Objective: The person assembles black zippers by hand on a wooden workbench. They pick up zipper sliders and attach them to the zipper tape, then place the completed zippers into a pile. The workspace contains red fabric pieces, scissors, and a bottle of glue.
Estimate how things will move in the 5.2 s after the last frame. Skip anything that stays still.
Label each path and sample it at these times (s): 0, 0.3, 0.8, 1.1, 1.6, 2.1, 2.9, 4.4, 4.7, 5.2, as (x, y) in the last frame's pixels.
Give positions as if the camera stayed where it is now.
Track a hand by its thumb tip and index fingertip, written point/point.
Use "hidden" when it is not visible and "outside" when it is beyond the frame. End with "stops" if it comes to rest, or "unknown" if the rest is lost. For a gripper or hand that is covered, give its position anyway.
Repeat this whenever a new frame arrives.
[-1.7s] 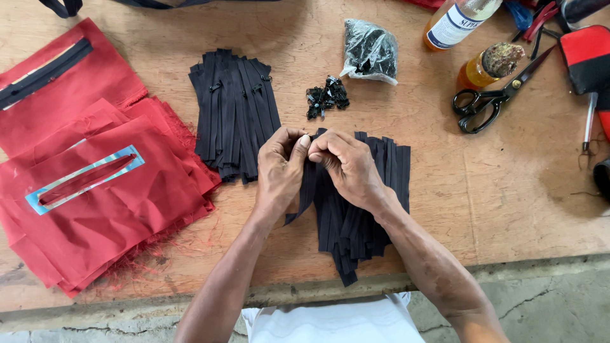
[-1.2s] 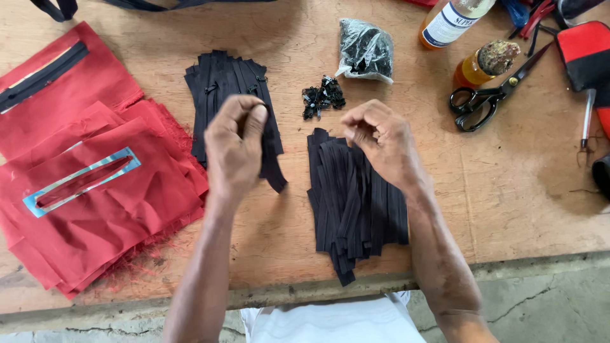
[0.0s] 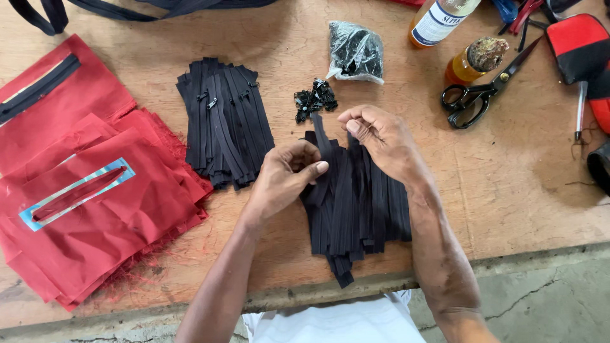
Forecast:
black zipper tape: (323, 152) (331, 164) (325, 192) (328, 194) (327, 192) (322, 188) (328, 190) (322, 192) stops
small black zipper slider: hidden hidden hidden hidden hidden hidden (314, 107) (309, 141) (311, 141) (316, 146)
left hand: (327, 165)/(322, 165) (334, 173)/(321, 161) (312, 147)/(312, 144) (314, 150)/(315, 150) (311, 148)/(313, 151) (295, 135)/(300, 139) (303, 146)/(309, 140) (310, 146)/(294, 129) (305, 144)/(305, 131) (311, 147)/(312, 136)
right hand: (349, 123)/(342, 118) (341, 136)/(333, 119) (320, 165)/(319, 159) (318, 154)/(315, 145) (317, 152)/(313, 144) (321, 146)/(322, 139) (326, 100)/(314, 101) (316, 143)/(312, 133) (319, 147)/(318, 134) (324, 149)/(318, 149)

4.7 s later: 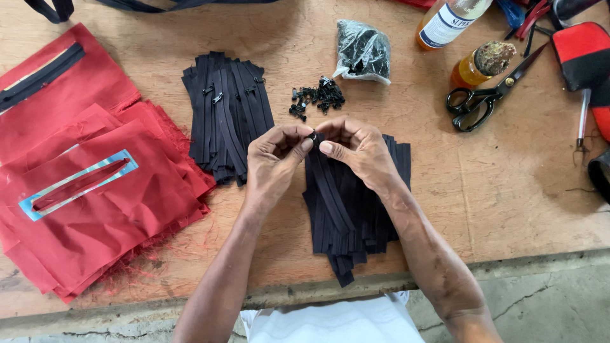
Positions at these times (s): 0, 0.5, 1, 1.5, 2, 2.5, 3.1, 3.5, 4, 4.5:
small black zipper slider: (315, 139) (321, 145) (324, 148) (324, 147) (323, 147) (324, 146) (321, 146) (314, 153) hidden hidden
left hand: (310, 143)/(310, 130) (316, 146)/(317, 134) (318, 149)/(320, 138) (320, 151)/(322, 140) (319, 152)/(322, 142) (319, 150)/(321, 142) (314, 145)/(314, 147) (309, 141)/(310, 147) (281, 123)/(308, 138) (307, 138)/(311, 138)
right hand: (324, 146)/(323, 133) (329, 148)/(322, 148) (331, 150)/(327, 150) (331, 149)/(327, 149) (330, 149)/(327, 149) (328, 149)/(327, 150) (320, 153)/(324, 149) (313, 155)/(316, 148) (319, 145)/(326, 144) (317, 148)/(323, 147)

